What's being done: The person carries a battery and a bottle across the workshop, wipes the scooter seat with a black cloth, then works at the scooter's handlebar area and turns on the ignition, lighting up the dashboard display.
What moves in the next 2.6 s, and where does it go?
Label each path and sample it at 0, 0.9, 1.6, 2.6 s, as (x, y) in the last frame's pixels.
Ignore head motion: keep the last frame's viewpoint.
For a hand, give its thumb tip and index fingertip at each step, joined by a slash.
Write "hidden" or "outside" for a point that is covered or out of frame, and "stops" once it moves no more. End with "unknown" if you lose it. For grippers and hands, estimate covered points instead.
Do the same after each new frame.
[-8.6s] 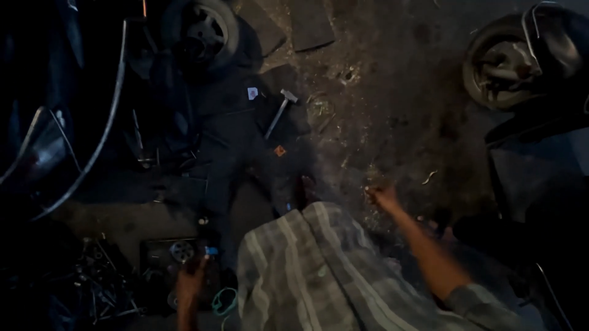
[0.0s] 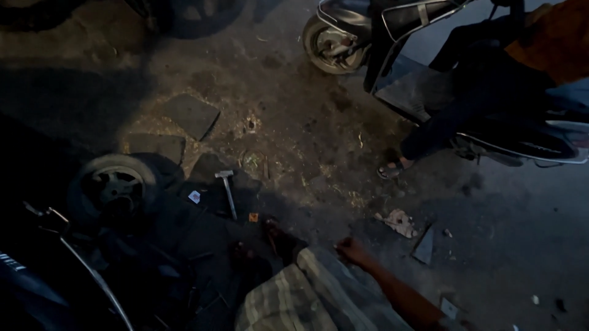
left hand: (49, 288)/(20, 293) outside outside outside
right hand: (335, 245)/(345, 255) (342, 228)/(345, 231) (353, 233)/(356, 235) (341, 220)/(347, 223)

